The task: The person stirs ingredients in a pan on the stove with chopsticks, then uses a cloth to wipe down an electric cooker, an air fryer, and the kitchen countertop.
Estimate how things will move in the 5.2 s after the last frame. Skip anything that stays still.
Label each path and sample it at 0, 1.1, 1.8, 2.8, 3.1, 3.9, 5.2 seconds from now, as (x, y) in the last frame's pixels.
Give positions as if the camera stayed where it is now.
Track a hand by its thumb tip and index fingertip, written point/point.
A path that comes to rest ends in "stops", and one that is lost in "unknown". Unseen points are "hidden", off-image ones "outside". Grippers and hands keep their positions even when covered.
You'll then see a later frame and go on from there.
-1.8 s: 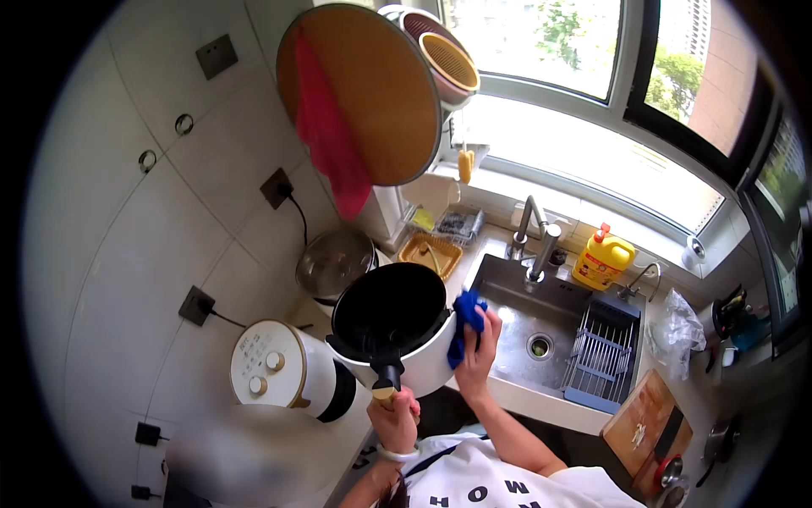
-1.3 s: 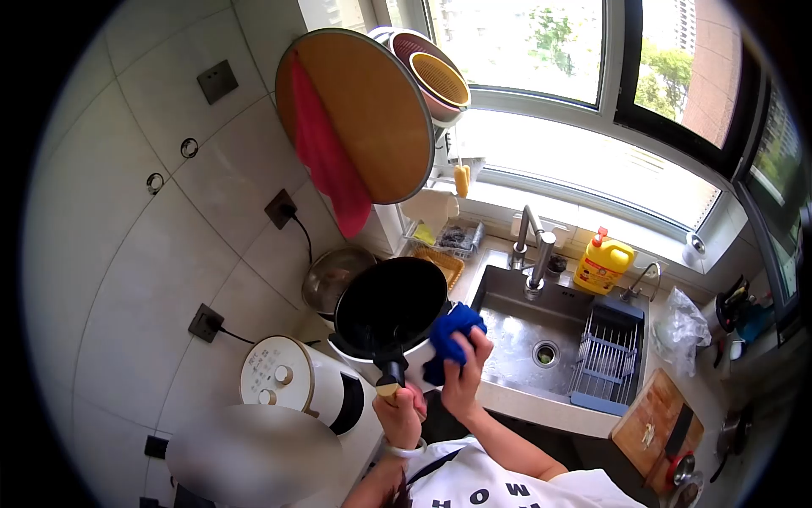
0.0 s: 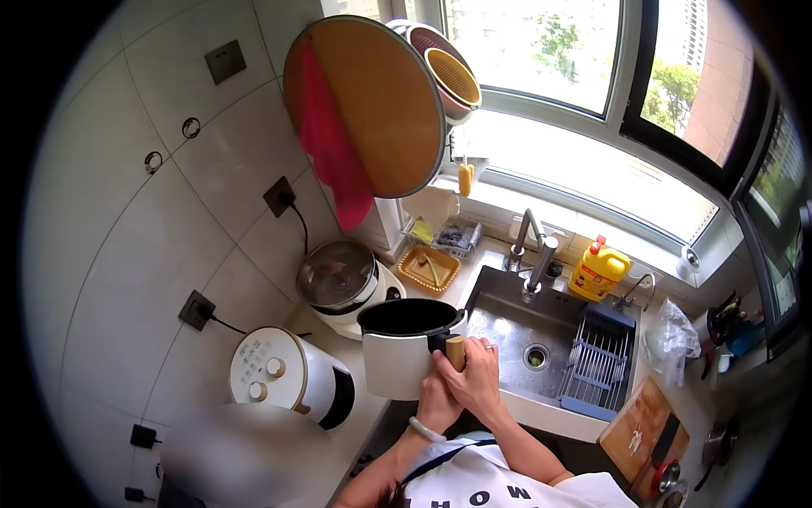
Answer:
blue cloth: hidden (423, 245) (455, 338) (440, 355) (441, 349) (445, 366) (414, 360)
white air fryer basket with black interior and gold handle: (410, 345) (454, 348) (442, 311) (470, 300) (465, 312) (459, 310) (461, 320)
left hand: (474, 382)/(457, 356) (421, 201)/(361, 125) (459, 338)/(457, 307) (451, 357)/(433, 331) (438, 346)/(434, 320) (461, 376)/(440, 344) (410, 376)/(407, 370)
right hand: (436, 354)/(455, 354) (484, 319)/(482, 342) (488, 348)/(473, 366) (545, 352)/(493, 373) (534, 350)/(487, 381) (535, 347)/(485, 373) (548, 346)/(503, 368)

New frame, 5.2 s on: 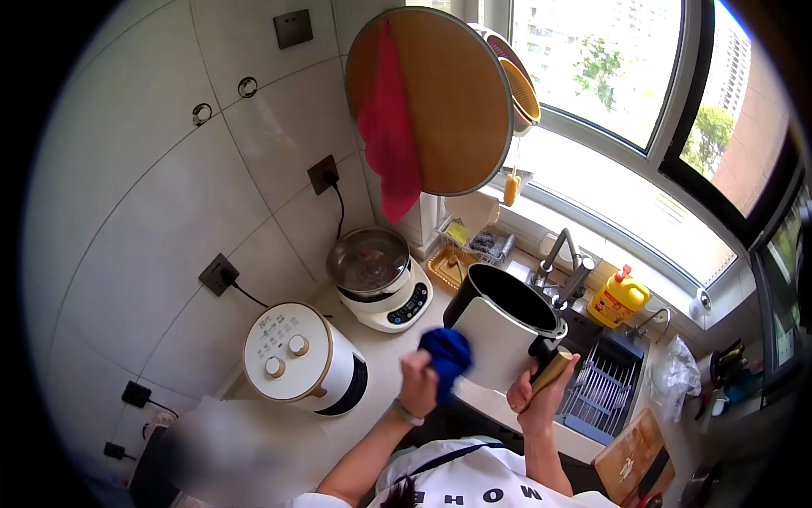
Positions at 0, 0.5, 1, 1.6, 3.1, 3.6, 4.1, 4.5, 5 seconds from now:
blue cloth: (445, 357) (453, 354) (453, 347) (457, 346) (485, 371) (463, 385) (432, 387) (417, 381) (427, 380)
white air fryer basket with black interior and gold handle: (502, 324) (507, 312) (509, 314) (511, 316) (462, 309) (451, 290) (461, 325) (463, 337) (450, 345)
left hand: (439, 373)/(437, 366) (478, 382)/(487, 376) (467, 368)/(481, 359) (476, 367)/(485, 353) (505, 373)/(480, 347) (482, 379)/(451, 356) (443, 367)/(440, 368) (384, 340)/(414, 349) (417, 365)/(423, 365)

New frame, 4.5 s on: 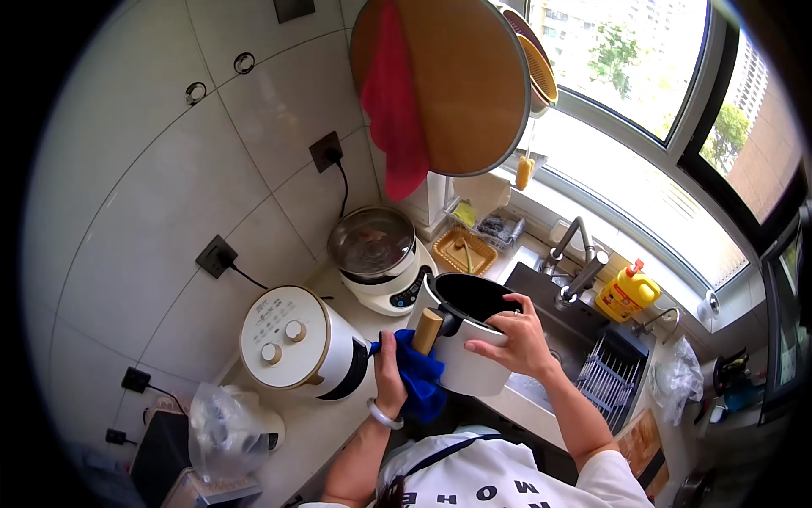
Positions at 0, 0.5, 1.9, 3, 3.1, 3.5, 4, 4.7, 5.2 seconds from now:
blue cloth: (416, 375) (427, 375) (477, 360) (512, 355) (511, 380) (409, 396) (326, 463) (327, 481) (328, 475)
white air fryer basket with black interior and gold handle: (467, 330) (452, 338) (511, 316) (521, 315) (524, 321) (503, 333) (398, 388) (377, 415) (360, 414)
left hand: (383, 330)/(415, 341) (417, 359)/(424, 358) (520, 379)/(503, 337) (496, 376)/(525, 355) (498, 397)/(522, 388) (397, 409)/(406, 388) (326, 476)/(310, 462) (327, 495)/(309, 484) (330, 489)/(312, 477)
right hand: (465, 353)/(488, 340) (478, 333)/(490, 338) (542, 334)/(530, 341) (554, 339)/(543, 351) (561, 332)/(546, 347) (520, 351)/(530, 343) (432, 432)/(424, 417) (429, 437)/(409, 433) (404, 440)/(389, 430)

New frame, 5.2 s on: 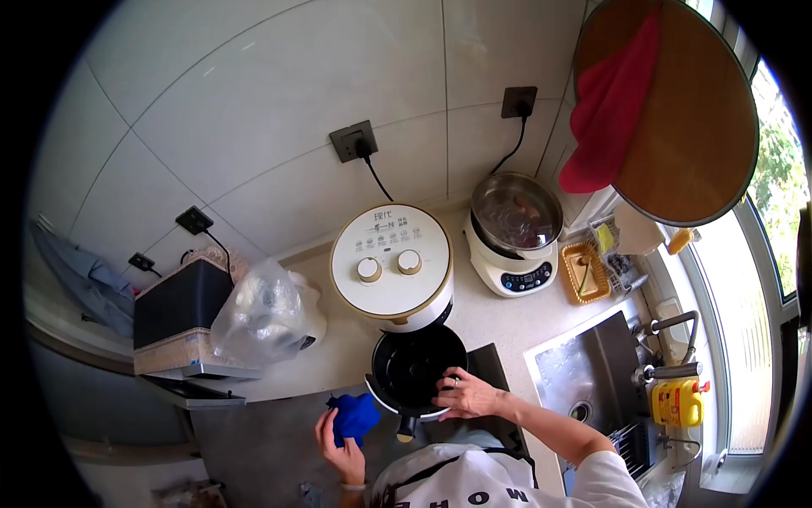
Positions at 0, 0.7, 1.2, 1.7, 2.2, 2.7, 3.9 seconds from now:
blue cloth: (353, 417) (360, 410) (403, 389) (456, 362) (428, 326) (443, 314) (435, 370)
white air fryer basket with black interior and gold handle: (417, 372) (411, 338) (414, 326) (424, 324) stops
left hand: (345, 430)/(336, 411) (352, 418)/(343, 401) (390, 394)/(386, 376) (435, 394)/(447, 369) (362, 222)/(356, 198) (360, 220)/(352, 203) (375, 353)/(379, 341)
right hand: (442, 420)/(436, 403) (444, 349)/(467, 326) (419, 335)/(423, 337) (448, 372)/(459, 351) (404, 341)/(429, 326) (432, 324)/(456, 309) (421, 370)/(438, 356)

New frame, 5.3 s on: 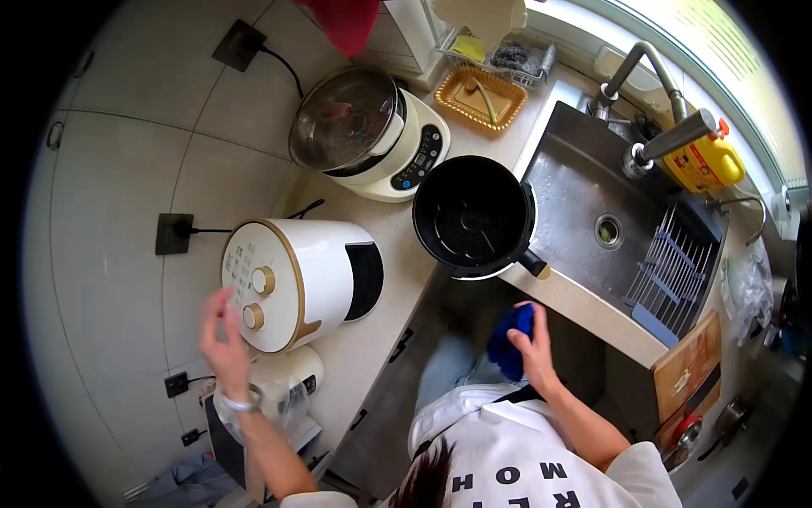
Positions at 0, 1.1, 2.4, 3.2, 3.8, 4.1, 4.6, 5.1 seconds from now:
blue cloth: (511, 340) (363, 325) (343, 278) (296, 293) (281, 261) (283, 282) (223, 252) (218, 264)
left hand: (228, 308)/(227, 289) (216, 272)/(227, 253) (227, 274)/(223, 255) (228, 276)/(222, 255) (226, 281)/(220, 260) (207, 305)/(204, 293) (227, 357)/(230, 333) (228, 357)/(229, 338)
right hand: (507, 331)/(518, 307) (360, 318)/(365, 317) (331, 263)/(333, 256) (289, 291)/(297, 284) (266, 250)/(271, 245) (278, 274)/(262, 258) (227, 266)/(215, 269) (227, 270)/(218, 269)

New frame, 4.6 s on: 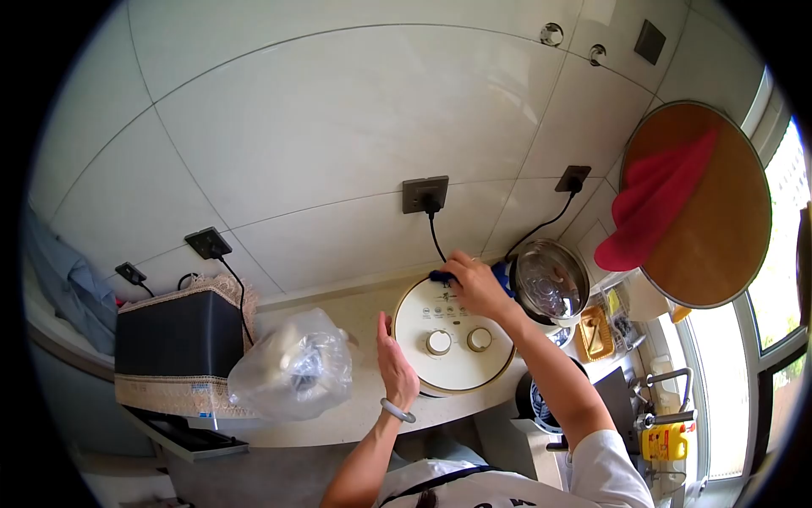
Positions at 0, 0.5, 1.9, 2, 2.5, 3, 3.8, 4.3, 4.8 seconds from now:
blue cloth: (469, 276) (450, 272) (429, 389) (429, 399) (419, 292) (407, 310) (473, 331) (455, 334) (463, 354)
left hand: (388, 338)/(384, 315) (389, 339)/(376, 316) (412, 364)/(385, 327) (431, 432)/(400, 375) (409, 322)/(416, 290) (406, 349)/(410, 319) (456, 329)/(466, 301) (458, 358)/(466, 332) (472, 390)/(474, 359)
right hand: (456, 284)/(443, 271) (451, 285)/(443, 274) (426, 387)/(421, 378) (441, 394)/(428, 383) (495, 322)/(500, 306) (505, 325)/(508, 312) (535, 329)/(520, 319) stops

